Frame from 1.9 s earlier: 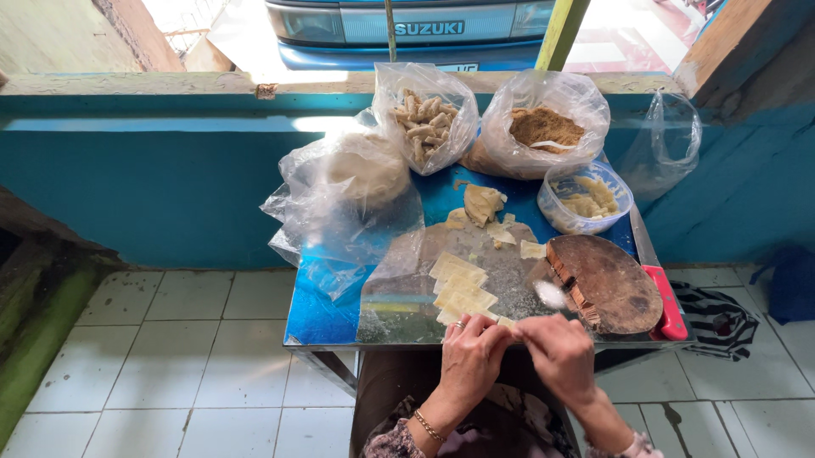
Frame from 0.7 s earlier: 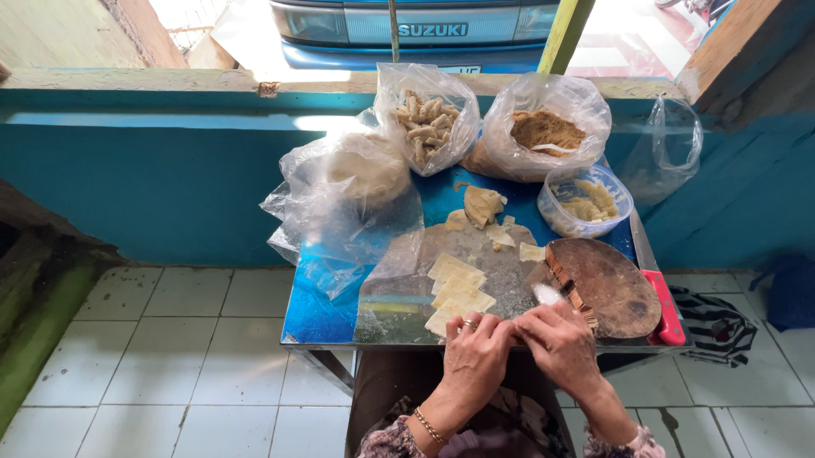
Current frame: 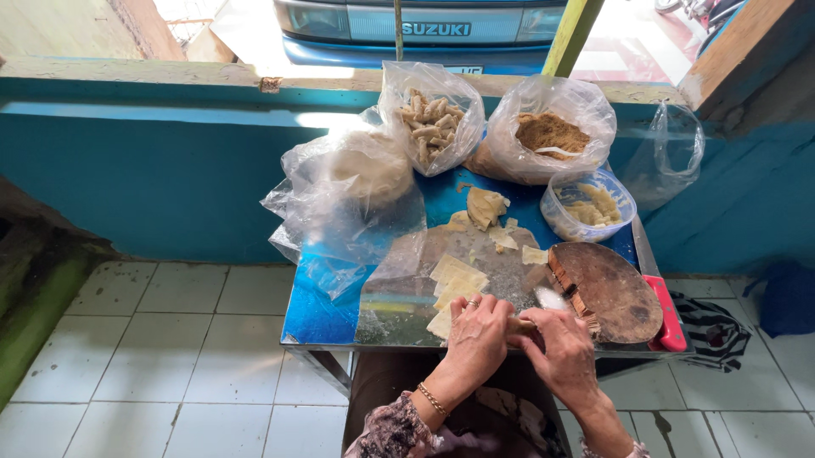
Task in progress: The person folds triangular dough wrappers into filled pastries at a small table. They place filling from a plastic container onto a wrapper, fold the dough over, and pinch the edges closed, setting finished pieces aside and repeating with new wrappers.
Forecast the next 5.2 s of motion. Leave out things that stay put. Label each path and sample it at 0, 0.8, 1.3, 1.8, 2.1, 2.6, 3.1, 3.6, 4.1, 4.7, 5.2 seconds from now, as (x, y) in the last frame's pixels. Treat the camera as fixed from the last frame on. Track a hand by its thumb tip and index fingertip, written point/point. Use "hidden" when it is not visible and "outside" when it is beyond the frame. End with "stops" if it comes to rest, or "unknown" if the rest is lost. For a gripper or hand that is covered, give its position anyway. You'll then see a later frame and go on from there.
clear plastic bag of rolled pastries: (432, 120) (432, 120) (432, 120) (432, 120) (432, 120) (437, 128) (427, 103) (439, 113) (438, 134) (443, 138) (440, 114)
left hand: (510, 326)/(509, 313) (449, 320)/(438, 320) (446, 318)/(437, 321) (443, 321)/(435, 324) (445, 326)/(441, 321) (424, 124)/(394, 108) (380, 90)/(378, 93) (383, 88)/(383, 88) (429, 115)/(434, 119) (434, 120)/(431, 121) (415, 99)/(406, 103)
right hand: (520, 337)/(524, 313) (477, 85)/(475, 68) (555, 159)/(573, 162) (557, 139)/(556, 145) (581, 144)/(577, 150) (471, 115)/(489, 96) (484, 41)/(472, 35) (507, 48)/(498, 43) (462, 138)/(466, 141) (449, 139)/(453, 131) (486, 87)/(493, 97)

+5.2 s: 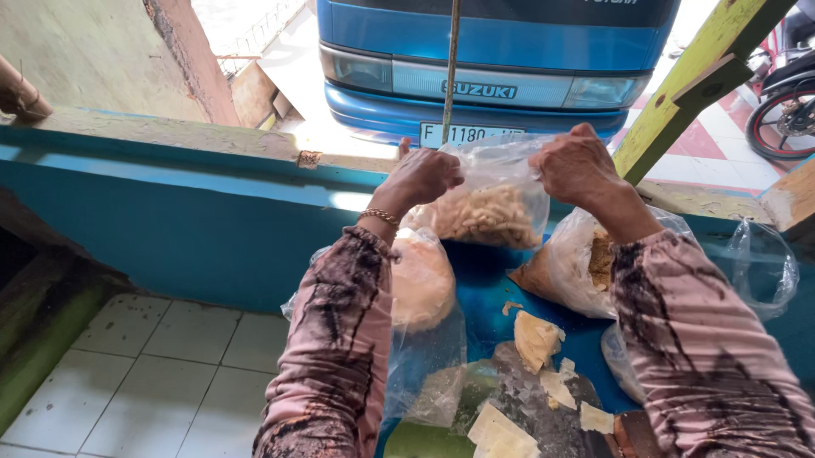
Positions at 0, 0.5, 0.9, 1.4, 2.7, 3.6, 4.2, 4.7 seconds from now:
clear plastic bag of rolled pastries: (485, 198) (480, 210) (482, 222) (485, 232) (481, 225) (483, 209) stops
small white plastic spoon: hidden hidden hidden hidden (636, 289) (623, 276) (610, 258) (577, 401)
left hand: (460, 183)/(450, 185) (439, 191)/(433, 194) (443, 235)/(438, 223) (470, 249)/(456, 198) (445, 176)/(440, 176) outside outside outside
right hand: (540, 178)/(547, 190) (547, 178)/(545, 186) (540, 223)/(535, 218) (510, 259)/(506, 208) (497, 240)/(500, 231) (632, 279)/(635, 266) (620, 252)/(621, 257) (597, 396)/(599, 390)

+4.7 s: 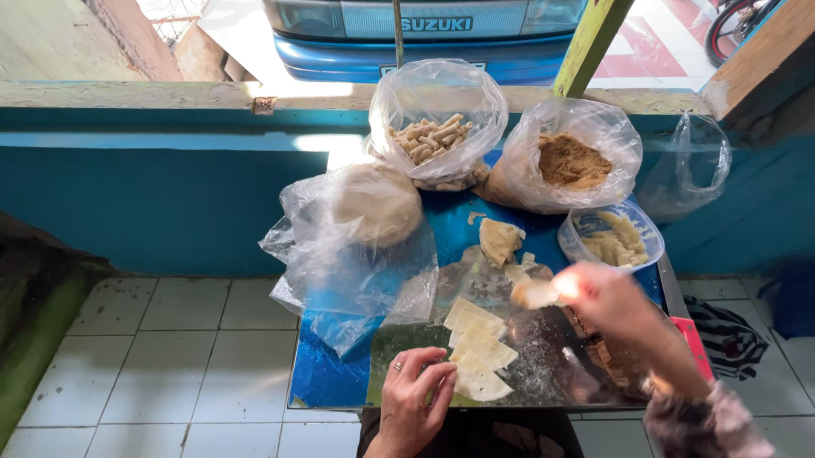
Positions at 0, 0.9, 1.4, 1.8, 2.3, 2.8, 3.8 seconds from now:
small white plastic spoon: (541, 293) (518, 334) (566, 173) stops
left hand: (451, 378)/(451, 368) (444, 388)/(445, 369) (458, 392)/(449, 381) (453, 385)/(448, 380) (471, 398)/(464, 385) (470, 397)/(466, 390) (471, 389)/(468, 389)
right hand: (559, 287)/(561, 284) (550, 341)/(544, 326) (570, 195)/(580, 184) (510, 396)/(515, 388) (485, 404)/(490, 379) (482, 413)/(479, 382) (487, 402)/(485, 392)

